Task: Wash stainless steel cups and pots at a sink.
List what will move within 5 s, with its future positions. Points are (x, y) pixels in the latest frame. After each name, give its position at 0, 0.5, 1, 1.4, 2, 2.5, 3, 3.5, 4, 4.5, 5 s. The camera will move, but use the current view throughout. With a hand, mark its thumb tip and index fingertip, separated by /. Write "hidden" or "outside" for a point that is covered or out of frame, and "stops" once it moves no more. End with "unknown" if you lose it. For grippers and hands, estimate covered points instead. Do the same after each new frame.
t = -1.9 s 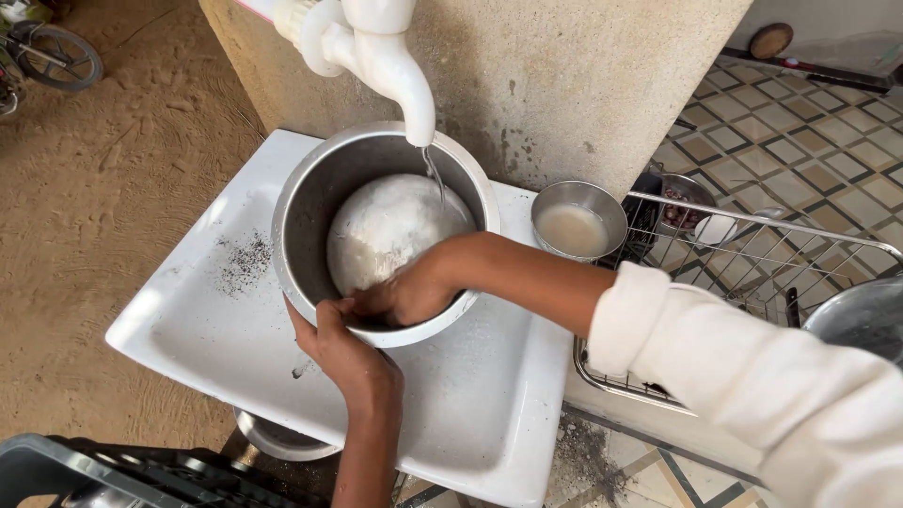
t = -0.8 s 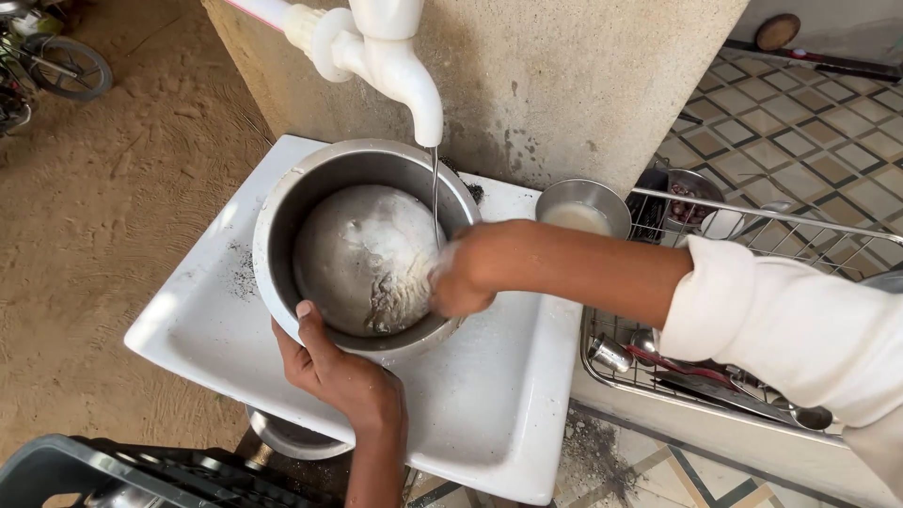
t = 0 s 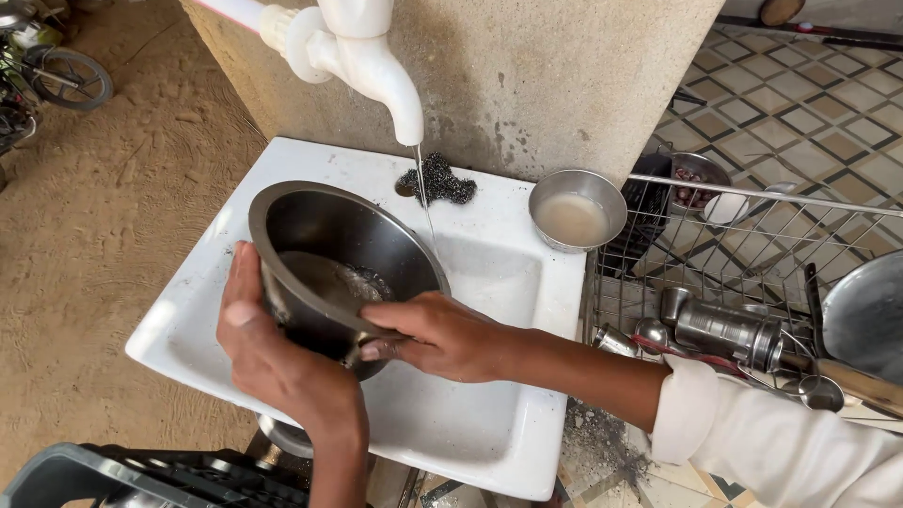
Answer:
metal pot with blackened bottom: (346, 275) (375, 276) (363, 278) (252, 337) outside outside outside outside outside outside outside
left hand: (239, 306)/(238, 251) (314, 274)/(283, 221) (246, 299)/(297, 273) (130, 377)/(194, 333) outside outside outside outside outside outside outside
right hand: (370, 367)/(375, 347) (429, 227)/(404, 246) (458, 216)/(425, 232) (358, 238)/(364, 217) (40, 465)/(49, 456) outside outside outside outside outside outside

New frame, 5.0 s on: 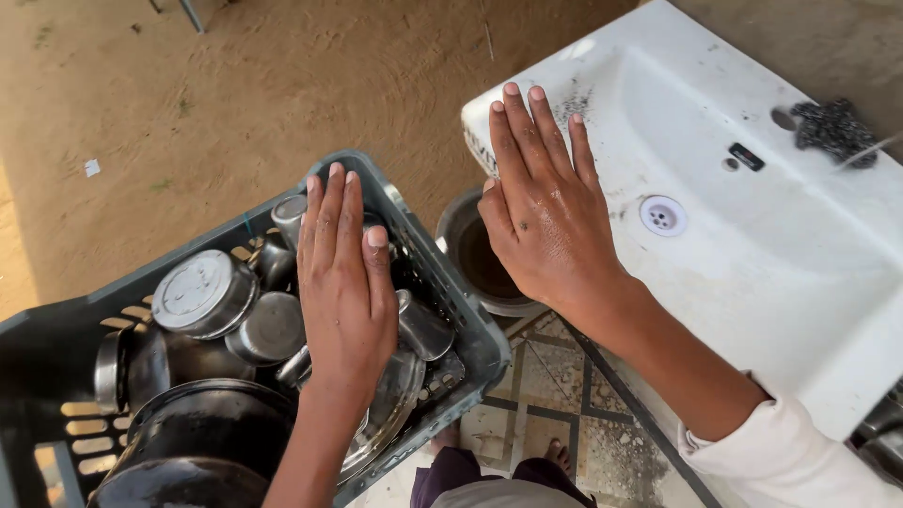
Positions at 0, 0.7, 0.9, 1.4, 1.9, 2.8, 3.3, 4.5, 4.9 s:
small steel cup: outside outside hidden hidden hidden (802, 376) (814, 365) (835, 185) (769, 142)
left hand: (373, 226)/(350, 177) outside outside outside outside (823, 382)/(815, 371) (849, 384)/(838, 369) outside (887, 85)/(891, 110)
right hand: (495, 189)/(502, 106) outside outside outside outside (888, 402)/(895, 388) (882, 376)/(875, 380) outside (901, 108)/(849, 146)

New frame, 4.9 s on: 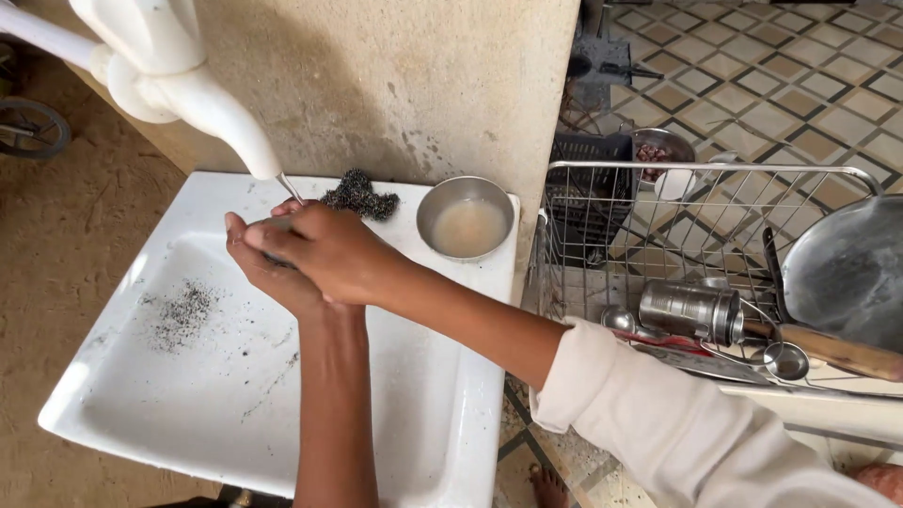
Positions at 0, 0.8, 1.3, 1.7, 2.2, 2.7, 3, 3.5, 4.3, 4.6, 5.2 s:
small steel cup: (286, 248) (288, 247) (315, 252) (342, 258) (307, 264) (276, 269) hidden hidden (299, 266) (276, 251) (270, 265)
dark steel wool scrubber: (360, 196) (359, 198) (359, 199) (439, 235) (297, 265) (290, 242) (284, 236) (258, 270) (316, 213) (307, 247) (298, 270)
left hand: (234, 216)/(281, 210) (223, 229)/(262, 220) (278, 219)/(300, 223) (302, 218)/(329, 221) (278, 237)/(317, 229) (220, 259)/(250, 267) (235, 237)/(264, 252) (242, 245)/(259, 223) (258, 246)/(280, 243) (218, 226)/(254, 226) (232, 217)/(230, 237)
right hand: (265, 219)/(284, 253) (338, 236)/(311, 214) (365, 207)/(367, 187) (467, 239)/(462, 241) (278, 283)/(275, 244) (270, 264)/(277, 226) (264, 234)/(278, 219) (235, 285)/(252, 244) (262, 210)/(293, 208) (295, 278)/(266, 255) (267, 272)/(270, 270)

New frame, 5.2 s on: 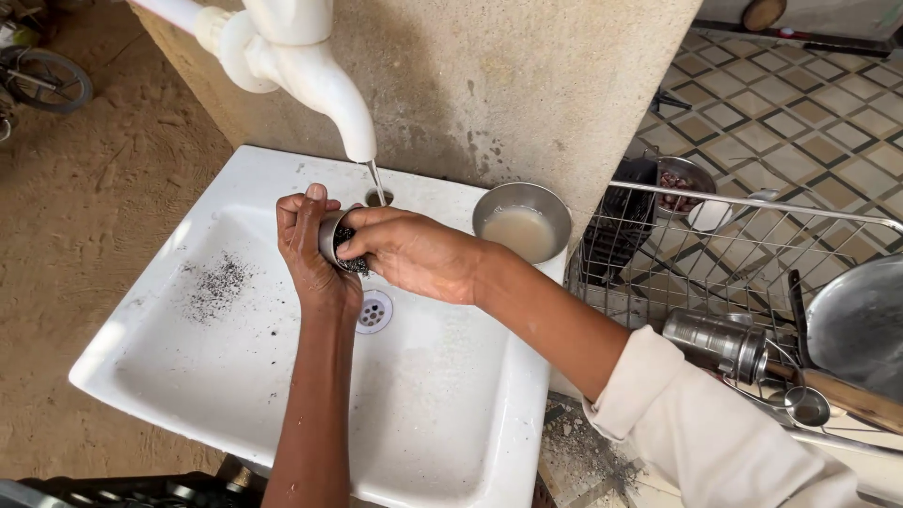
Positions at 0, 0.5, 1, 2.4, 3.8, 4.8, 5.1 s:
small steel cup: (343, 238) (319, 243) (298, 229) (381, 200) (369, 160) (327, 219) (335, 217)
dark steel wool scrubber: (350, 248) (346, 252) (343, 255) hidden hidden (432, 219) (432, 219)
left hand: (316, 186)/(307, 206) (284, 212)/(300, 227) (285, 197)/(282, 178) (332, 158)/(373, 146) (248, 184)/(280, 170) (299, 187)/(311, 193) (320, 189)/(324, 190)
right hand: (346, 245)/(350, 243) (284, 271)/(326, 271) (302, 192)/(301, 205) (344, 190)/(363, 222) (330, 202)/(336, 176) (337, 238)/(333, 231) (357, 260)/(352, 250)

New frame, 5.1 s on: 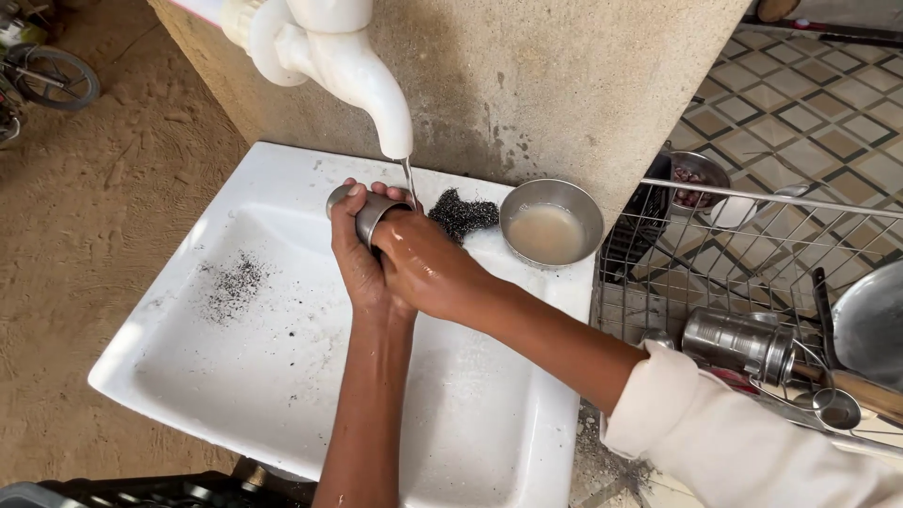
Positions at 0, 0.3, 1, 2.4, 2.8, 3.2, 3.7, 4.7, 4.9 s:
small steel cup: (367, 216) (369, 214) (344, 293) outside outside outside hidden hidden hidden
left hand: (355, 186)/(357, 187) (306, 187)/(356, 173) (369, 296)/(323, 254) outside outside outside outside (292, 381)/(274, 341) (372, 358)/(357, 309)
right hand: (387, 261)/(381, 250) (400, 221)/(385, 203) (389, 308)/(373, 264) outside outside outside outside (327, 356)/(290, 283) (410, 335)/(382, 256)

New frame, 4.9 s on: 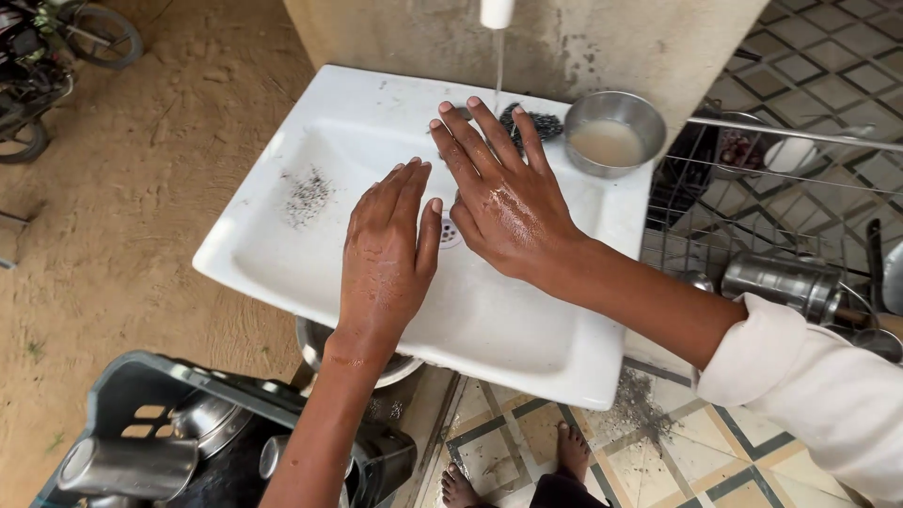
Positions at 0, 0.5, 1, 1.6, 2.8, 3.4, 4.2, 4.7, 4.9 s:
small steel cup: (648, 289) (648, 289) (648, 289) (648, 289) (698, 179) (766, 107) (502, 142) (418, 113) (440, 124)
left hand: (436, 205)/(423, 168) (687, 138)/(695, 84) (762, 194)/(793, 146) (680, 237)/(686, 207) (748, 167)/(714, 160) (859, 58)/(810, 63) (489, 70)/(512, 93) (420, 72)/(439, 80) (417, 94)/(462, 100)
right hand: (462, 202)/(443, 128) (704, 133)/(725, 37) (824, 204)/(848, 143) (737, 206)/(743, 163) (735, 181)/(741, 144) (800, 92)/(846, 46) (529, 123)/(544, 97) (443, 91)/(434, 103) (466, 159)/(451, 137)

